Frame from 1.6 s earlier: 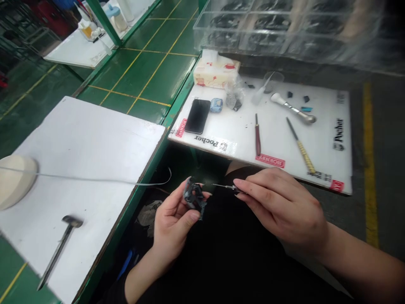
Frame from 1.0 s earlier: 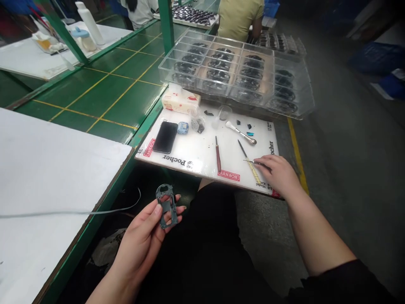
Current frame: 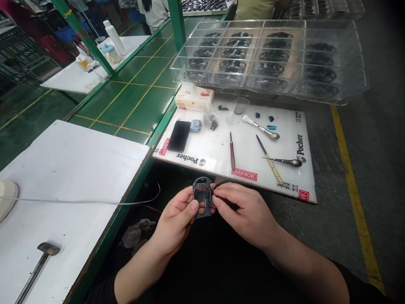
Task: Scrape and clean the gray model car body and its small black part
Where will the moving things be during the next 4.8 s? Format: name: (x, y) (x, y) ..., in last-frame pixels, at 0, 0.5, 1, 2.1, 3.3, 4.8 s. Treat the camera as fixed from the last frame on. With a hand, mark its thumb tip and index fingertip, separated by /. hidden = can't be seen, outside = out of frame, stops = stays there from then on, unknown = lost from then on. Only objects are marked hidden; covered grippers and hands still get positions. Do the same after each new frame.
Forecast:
gray model car body: (202, 198) (212, 190) (209, 136) stops
small black part: (208, 206) (219, 192) (224, 192) (173, 231) outside outside
left hand: (201, 199)/(209, 186) (210, 190)/(212, 180) (204, 138)/(206, 141) (174, 235)/(172, 226) outside outside
right hand: (215, 198)/(207, 203) (227, 190)/(220, 192) (227, 191)/(225, 199) (184, 229)/(174, 230) (98, 271)/(106, 261) unknown

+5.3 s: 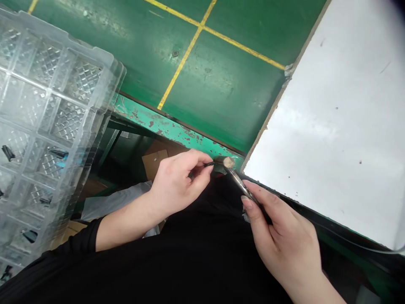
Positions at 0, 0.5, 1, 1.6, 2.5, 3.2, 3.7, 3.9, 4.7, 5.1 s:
small black part: (211, 164) (212, 164) (211, 164) (211, 164) (228, 172) outside hidden hidden outside hidden
small metal hammer: (241, 183) (240, 184) (241, 182) (240, 182) (378, 188) (377, 181) stops
left hand: (208, 166)/(210, 165) (208, 167)/(211, 166) (208, 166)/(211, 166) (208, 166)/(211, 167) (232, 175)/(225, 169) unknown
right hand: (248, 200)/(244, 184) (251, 200)/(247, 182) (252, 199)/(248, 182) (253, 200)/(247, 182) (349, 216)/(376, 193) outside unknown

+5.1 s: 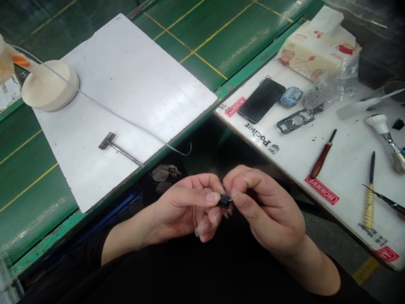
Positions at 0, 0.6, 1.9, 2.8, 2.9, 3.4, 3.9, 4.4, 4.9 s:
small black part: (225, 201) (223, 200) (213, 196) (209, 213) (209, 214) (206, 209) (207, 201) (207, 207) (211, 206)
left hand: (220, 195)/(221, 198) (219, 194)/(219, 196) (213, 195)/(216, 193) (205, 215)/(211, 214) (205, 215)/(211, 215) (209, 212)/(216, 205) (210, 209)/(215, 199) (208, 212)/(216, 206) (211, 214)/(215, 208)
right hand: (233, 195)/(234, 203) (232, 196)/(233, 202) (220, 203)/(215, 198) (217, 219)/(211, 227) (215, 218)/(211, 225) (206, 218)/(211, 215) (208, 208)/(213, 204) (209, 209)/(212, 210) (208, 212)/(214, 211)

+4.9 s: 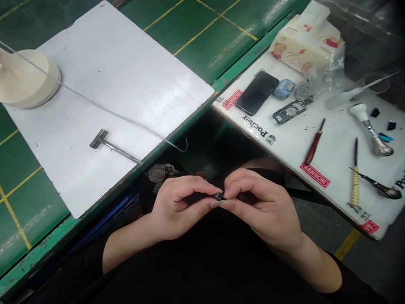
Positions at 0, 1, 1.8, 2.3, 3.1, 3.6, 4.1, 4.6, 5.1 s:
small black part: (220, 197) (242, 172) (220, 164) (208, 165) (206, 172) (206, 175) (206, 175) (207, 177) (220, 198)
red-handled scraper: (315, 144) (315, 142) (270, 183) (252, 180) (249, 186) (248, 189) (250, 190) (259, 177) (256, 183)
left hand: (219, 205)/(225, 197) (255, 174)/(239, 173) (219, 166)/(222, 159) (207, 171)/(211, 160) (204, 178)/(210, 167) (206, 180)/(212, 170) (206, 181)/(211, 170) (203, 181)/(203, 177) (214, 201)/(218, 203)
right hand: (217, 203)/(223, 201) (303, 148)/(310, 142) (281, 198)/(271, 184) (272, 198)/(260, 184) (268, 200)/(253, 185) (267, 206)/(249, 194) (267, 206)/(249, 192) (267, 195)/(259, 184) (240, 196)/(235, 193)

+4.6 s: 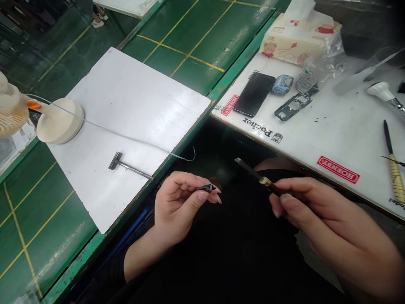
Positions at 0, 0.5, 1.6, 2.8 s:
small black part: (208, 187) (225, 207) (217, 194) (219, 206)
red-handled scraper: (265, 182) (258, 189) (257, 206) (263, 211)
left hand: (206, 191)/(204, 188) (221, 210)/(222, 213) (214, 197)/(212, 193) (210, 213)/(220, 217)
right hand: (277, 200)/(269, 188) (246, 203)/(243, 200) (276, 215)/(259, 202) (291, 222)/(269, 207)

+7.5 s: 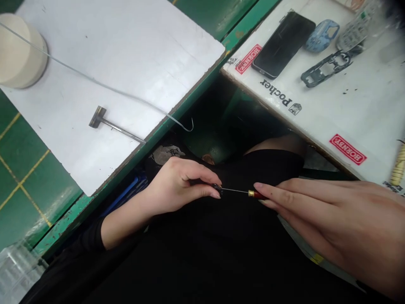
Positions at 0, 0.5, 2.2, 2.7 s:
small black part: (217, 189) (212, 187) (204, 192) (205, 201)
red-handled scraper: hidden (238, 197) (231, 202) (231, 210)
left hand: (225, 198)/(227, 188) (217, 194)/(217, 181) (204, 199)/(206, 184) (203, 211)/(210, 197)

